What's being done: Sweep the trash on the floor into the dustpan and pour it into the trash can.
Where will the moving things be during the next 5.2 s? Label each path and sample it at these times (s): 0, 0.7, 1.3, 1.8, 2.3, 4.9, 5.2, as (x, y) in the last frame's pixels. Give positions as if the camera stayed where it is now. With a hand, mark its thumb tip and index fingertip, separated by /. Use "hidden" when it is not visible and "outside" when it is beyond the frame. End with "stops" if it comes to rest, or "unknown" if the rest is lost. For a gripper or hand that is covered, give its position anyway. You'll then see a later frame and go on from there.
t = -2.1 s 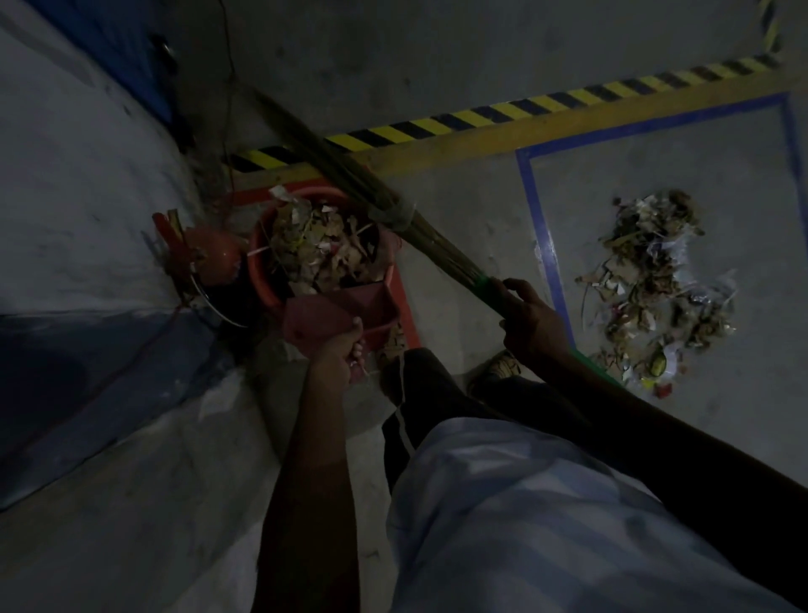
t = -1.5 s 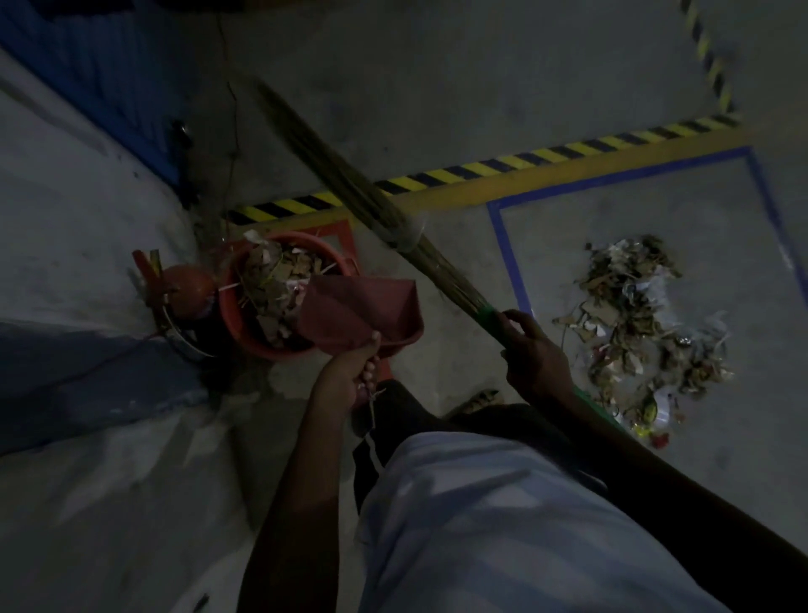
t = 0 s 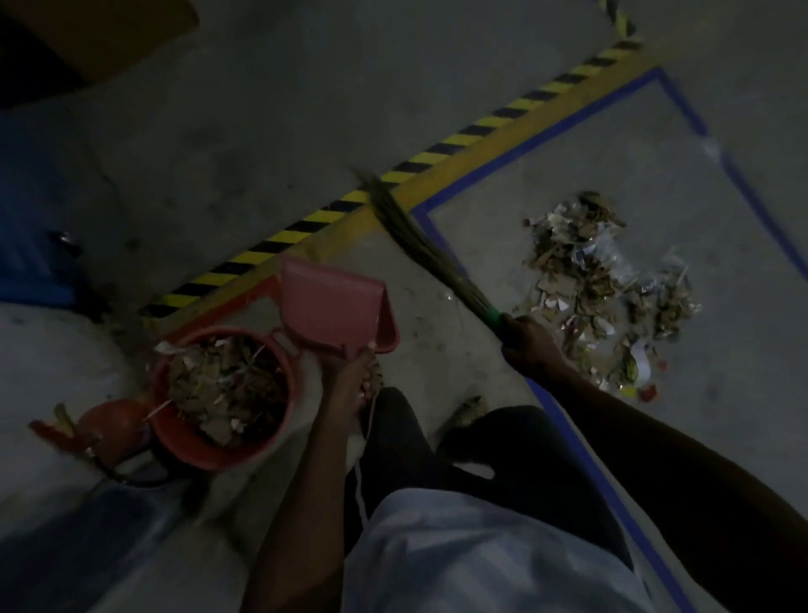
red plastic dustpan: (336, 307) (317, 310) (234, 308) (151, 368) (154, 395) (287, 288) (354, 272)
grass broom with green handle: (473, 301) (445, 275) (311, 298) (302, 288) (276, 314) hidden (470, 294)
left hand: (376, 345)/(367, 368) (353, 326)/(357, 339) (280, 321)/(289, 339) (210, 358)/(234, 370) (214, 385)/(230, 400) (325, 318)/(333, 333) (381, 302)/(382, 330)
right hand: (507, 347)/(504, 326) (451, 292)/(454, 283) (334, 306)/(330, 299) (320, 301)/(317, 291) (293, 311)/(290, 305) unknown

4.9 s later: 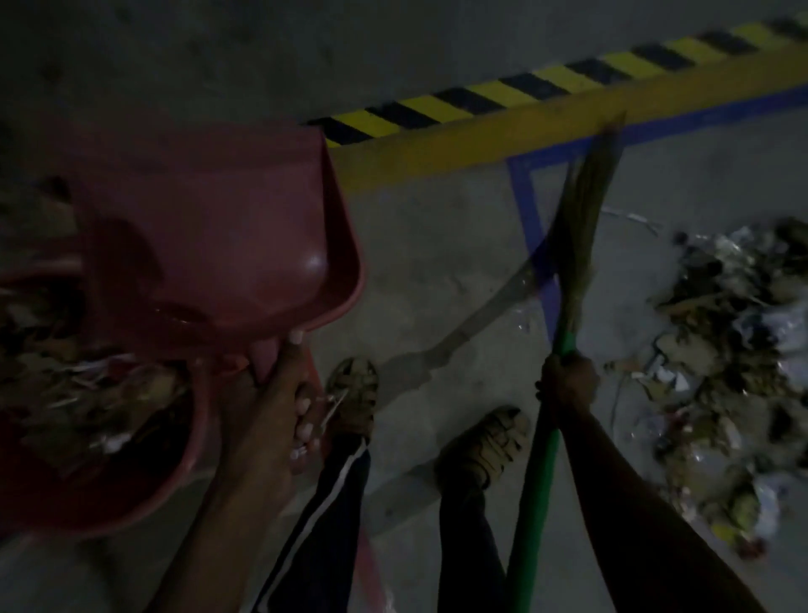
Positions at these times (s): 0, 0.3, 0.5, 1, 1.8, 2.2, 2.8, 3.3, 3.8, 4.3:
red plastic dustpan: (217, 243) (399, 256) (502, 281) (664, 339) outside outside outside outside outside outside
grass broom with green handle: hidden (592, 352) (552, 396) (685, 440) (757, 517) outside (670, 608) outside (638, 583) outside
heap of cardboard, paper and plastic scraps: (730, 367) (730, 367) (730, 367) (773, 389) (789, 409) (801, 423) outside outside outside outside
left hand: (295, 341)/(300, 390) (441, 351)/(417, 404) (533, 378)/(499, 430) (657, 423)/(648, 486) (800, 511)/(769, 545) outside/(769, 604) outside outside outside outside

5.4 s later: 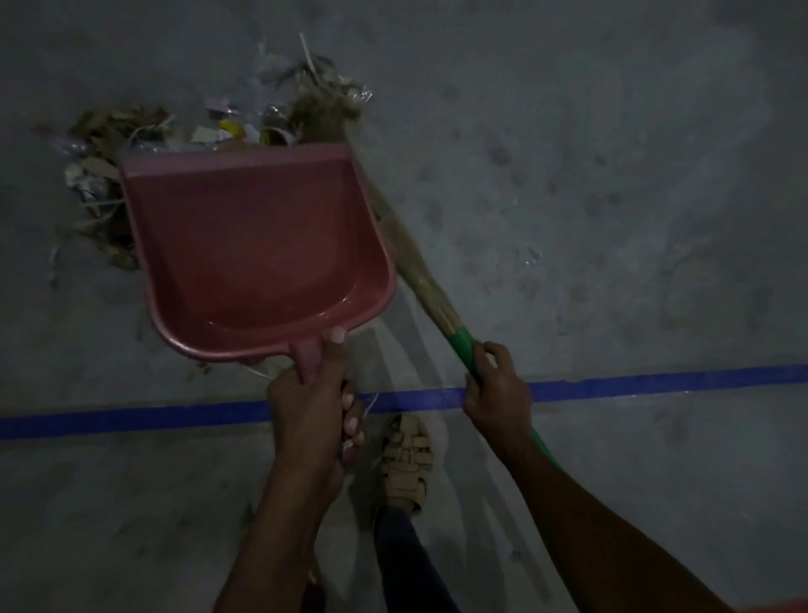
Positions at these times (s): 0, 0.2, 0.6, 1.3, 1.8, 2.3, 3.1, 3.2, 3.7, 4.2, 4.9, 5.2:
red plastic dustpan: (258, 253) (196, 274) (113, 265) (175, 111) (225, 63) (175, 185) (95, 354) (118, 382) (275, 467) (284, 436) (246, 388) (238, 359)
grass broom with green handle: (451, 325) (463, 302) (417, 245) (412, 131) (398, 119) (376, 192) (297, 257) (294, 268) (298, 313) (311, 299) (301, 269) (291, 253)
heap of cardboard, paper and plastic scraps: (221, 129) (182, 147) (134, 135) (115, 2) (123, 132) (139, 144) (230, 204) (230, 204) (230, 204) (230, 204) (235, 211) (225, 207)
left hand: (334, 324)/(341, 392) (279, 335)/(289, 402) (199, 319)/(213, 378) (250, 172)/(256, 220) (290, 122)/(302, 157) (249, 233)/(269, 268) (159, 408)/(169, 456) (179, 429)/(186, 476) (311, 506)/(319, 534) (308, 476)/(316, 500) (253, 426)/(260, 449) (234, 396)/(241, 415)
right hand: (470, 383)/(474, 349) (475, 360)/(485, 328) (430, 299)/(437, 263) (419, 189)/(435, 152) (429, 155)/(423, 131) (420, 222)/(401, 194) (346, 308)/(327, 268) (342, 320)/(319, 281) (344, 348)/(314, 317) (353, 331)/(327, 301) (345, 294)/(319, 268) (336, 280)/(310, 249)

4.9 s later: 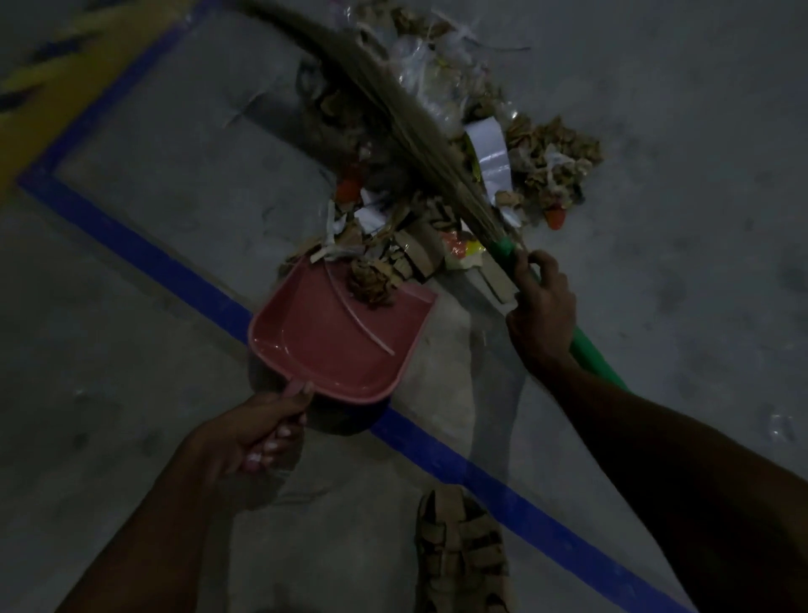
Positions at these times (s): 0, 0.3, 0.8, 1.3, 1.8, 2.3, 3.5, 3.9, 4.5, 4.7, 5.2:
red plastic dustpan: (341, 331) (360, 291) (356, 285) (363, 283) (363, 281) (367, 282) (368, 278) (367, 276) (342, 259) (310, 241) (149, 166)
grass broom with green handle: (497, 243) (502, 218) (490, 260) (540, 253) (487, 275) (558, 254) (537, 277) (506, 311) (459, 301) (437, 284) (342, 191)
heap of cardboard, paper and plastic scraps: (436, 164) (429, 155) (428, 151) (415, 152) (419, 154) (413, 155) (409, 162) (374, 189) (328, 174) (301, 157) (177, 69)
left hand: (315, 382)/(302, 417) (325, 329)/(311, 358) (333, 317)/(315, 345) (340, 309)/(324, 340) (343, 308)/(326, 338) (343, 308)/(328, 338) (344, 307)/(332, 328) (348, 303)/(334, 325) (333, 292)/(314, 320) (308, 278)/(287, 310) (172, 208)/(160, 264)
right hand: (526, 307)/(522, 255) (525, 284)/(526, 228) (543, 321)/(516, 261) (545, 325)/(554, 265) (518, 342)/(508, 280) (563, 321)/(578, 266) (548, 337)/(553, 289) (527, 363)/(516, 315) (478, 360)/(474, 304) (454, 346)/(452, 291) (384, 255)/(383, 205)

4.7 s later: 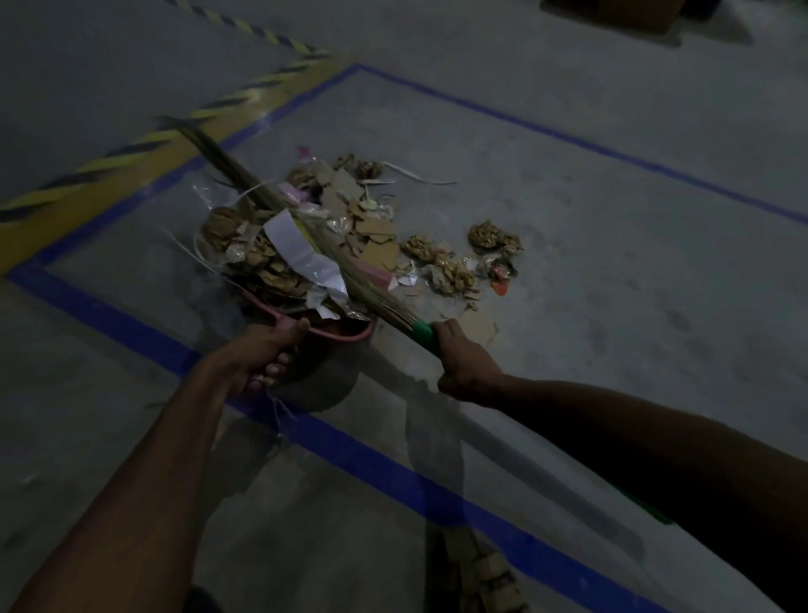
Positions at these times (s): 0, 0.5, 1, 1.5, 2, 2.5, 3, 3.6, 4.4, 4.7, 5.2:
red plastic dustpan: (316, 288) (217, 210) (205, 195) outside hidden hidden hidden hidden hidden hidden hidden
grass broom with green handle: (417, 329) (348, 241) (347, 251) (420, 273) hidden hidden hidden hidden hidden hidden hidden
heap of cardboard, paper and plastic scraps: (284, 255) (196, 189) (182, 222) (149, 318) outside hidden hidden hidden hidden hidden hidden
left hand: (312, 320)/(292, 350) (226, 242)/(205, 287) (240, 238)/(216, 282) outside unknown
right hand: (439, 382)/(430, 334) (382, 287)/(379, 251) (380, 289)/(372, 253) (544, 375)/(483, 272) unknown

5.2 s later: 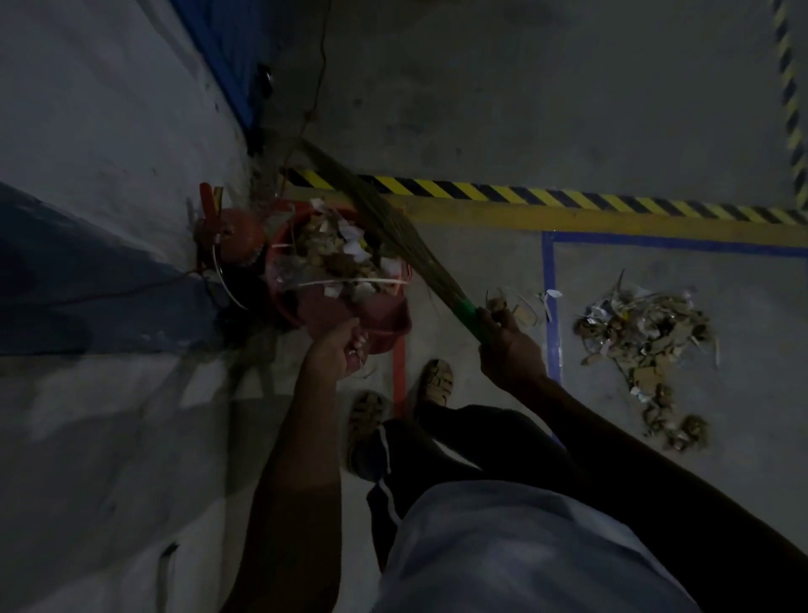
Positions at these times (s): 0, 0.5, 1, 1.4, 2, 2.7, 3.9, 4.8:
red plastic dustpan: (353, 316) (319, 348) (265, 441) (262, 529) (270, 492) (319, 455) (259, 475) (246, 474)
grass broom with green handle: (460, 306) (469, 363) (435, 451) (405, 513) (349, 455) (442, 437) (362, 467) (332, 421)
left hand: (359, 326)/(359, 332) (324, 382)/(328, 409) (278, 481)/(282, 513) (290, 553)/(300, 583) (296, 509)/(308, 522) (335, 478)/(343, 491) (278, 498)/(288, 511) (266, 499)/(277, 513)
right hand: (486, 348)/(481, 310) (488, 419)/(489, 377) (450, 505)/(461, 458) (424, 560)/(430, 516) (359, 473)/(360, 447) (442, 455)/(452, 440) (366, 485)/(374, 464) (338, 437)/(341, 422)

